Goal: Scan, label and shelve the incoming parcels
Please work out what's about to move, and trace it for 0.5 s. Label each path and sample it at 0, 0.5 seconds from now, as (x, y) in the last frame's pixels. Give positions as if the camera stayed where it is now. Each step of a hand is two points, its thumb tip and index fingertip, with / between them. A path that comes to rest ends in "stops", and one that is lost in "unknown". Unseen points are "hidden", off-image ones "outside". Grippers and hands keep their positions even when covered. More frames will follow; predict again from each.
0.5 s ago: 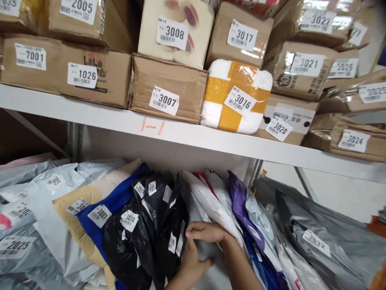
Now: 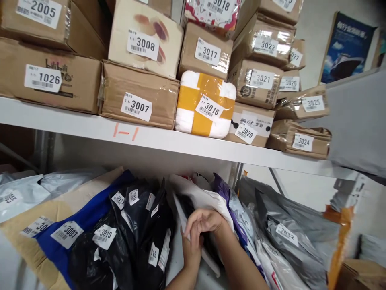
right hand: (195, 221)/(185, 237) (194, 202)/(192, 229)

